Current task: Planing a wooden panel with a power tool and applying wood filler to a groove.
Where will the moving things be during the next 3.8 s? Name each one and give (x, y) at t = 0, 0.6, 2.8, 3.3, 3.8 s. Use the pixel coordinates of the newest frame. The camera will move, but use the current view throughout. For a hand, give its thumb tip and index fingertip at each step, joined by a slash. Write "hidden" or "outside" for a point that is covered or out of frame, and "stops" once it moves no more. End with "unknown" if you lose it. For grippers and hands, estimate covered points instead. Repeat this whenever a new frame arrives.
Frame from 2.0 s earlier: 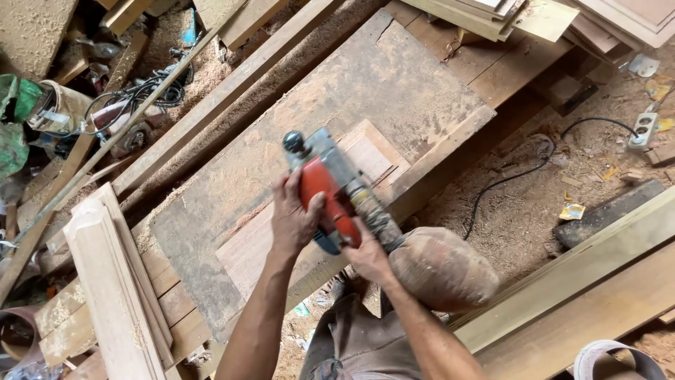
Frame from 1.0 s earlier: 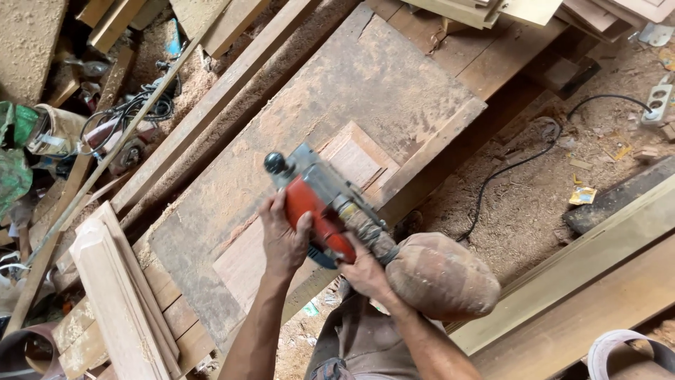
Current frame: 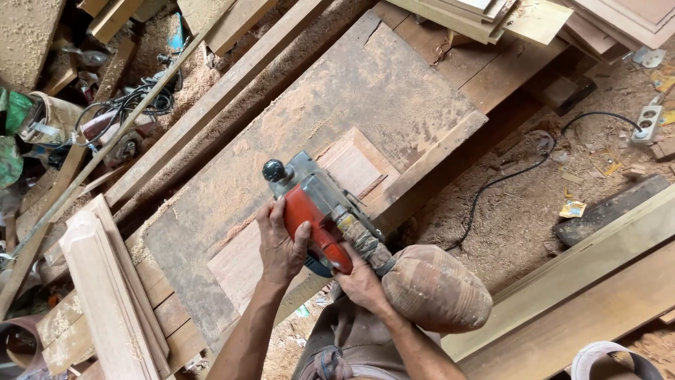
red and grey power planer with dust bag: (320, 221) (351, 172) (453, 229) (459, 148) (446, 119)
left hand: (310, 222)/(285, 196) (314, 143)/(314, 136) (431, 177)/(428, 173) (422, 83)/(418, 84) (404, 60)/(402, 59)
right hand: (332, 281)/(330, 260) (368, 225)/(373, 209) unknown

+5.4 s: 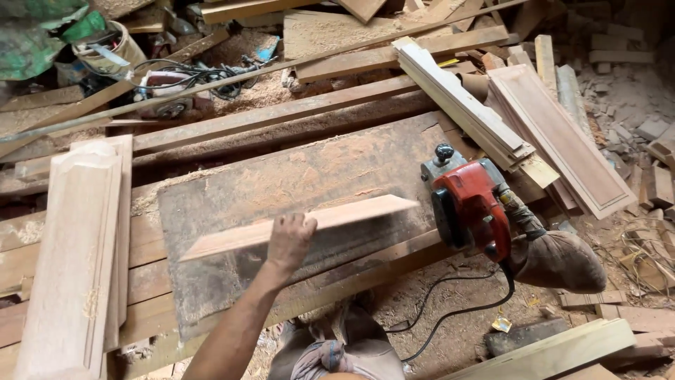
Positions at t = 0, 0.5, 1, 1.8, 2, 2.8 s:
left hand: (310, 231)/(308, 231) (318, 272)/(313, 253) (325, 232)/(309, 227) (310, 217)/(295, 212) stops

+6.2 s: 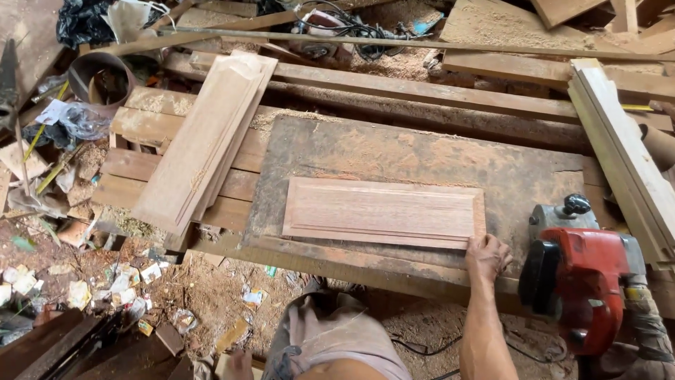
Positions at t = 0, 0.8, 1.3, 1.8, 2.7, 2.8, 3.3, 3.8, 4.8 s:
short pinkish wooden panel with grooved edges: (384, 213) (375, 207) (378, 187) (370, 222) stops
left hand: (257, 340)/(243, 333) (288, 199)/(282, 199) (289, 154)/(287, 151) (285, 214)/(273, 211) stops
right hand: (471, 237)/(485, 236) (465, 242)/(473, 237) (466, 240)/(474, 238) (458, 260)/(475, 261) (346, 181)/(347, 180) (341, 181)/(341, 179) (328, 181)/(337, 177) (327, 173)/(332, 178) (427, 235)/(443, 223)

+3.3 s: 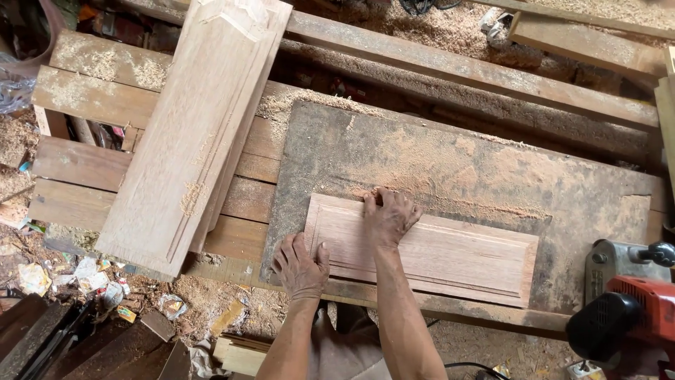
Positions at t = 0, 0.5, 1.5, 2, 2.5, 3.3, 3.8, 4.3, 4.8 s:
right hand: (369, 198)/(379, 192) (369, 190)/(375, 195) (486, 271)/(507, 261) (493, 274)/(525, 260) (494, 279)/(527, 265) (492, 277)/(526, 264) (475, 272)/(508, 256) (462, 272)/(491, 253) (468, 281)/(501, 268)

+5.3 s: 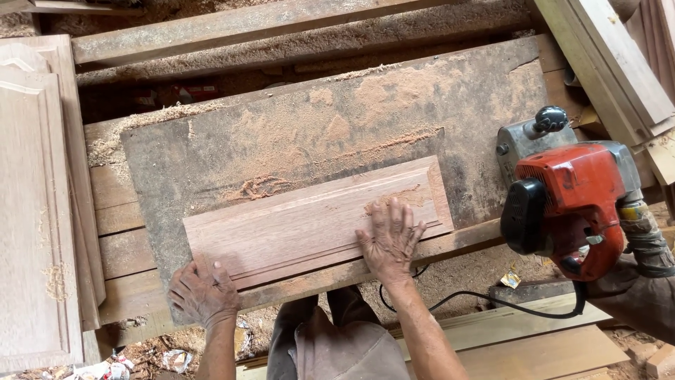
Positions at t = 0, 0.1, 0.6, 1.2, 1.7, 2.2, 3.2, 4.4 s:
right hand: (358, 233)/(377, 201) (358, 235)/(377, 203) (359, 235)/(380, 204) (384, 218)/(410, 191) (393, 210)/(421, 183) (364, 229)/(386, 198) (351, 229)/(367, 197) (352, 220)/(369, 191)

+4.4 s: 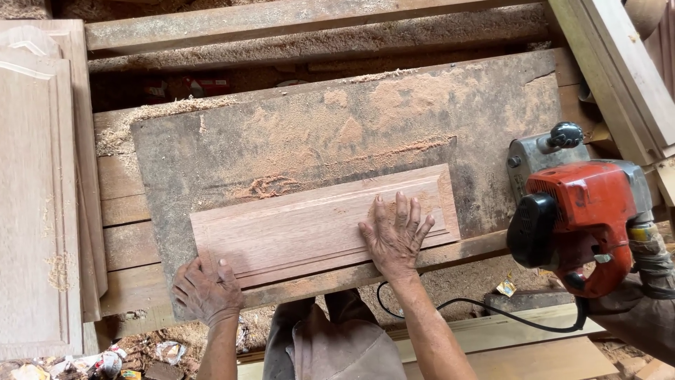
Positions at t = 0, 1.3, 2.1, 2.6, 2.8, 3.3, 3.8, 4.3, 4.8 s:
right hand: (359, 226)/(378, 197) (365, 229)/(382, 203) (364, 227)/(379, 201) (363, 223)/(378, 198) (365, 220)/(381, 199) (337, 237)/(349, 207) (365, 222)/(379, 195) stops

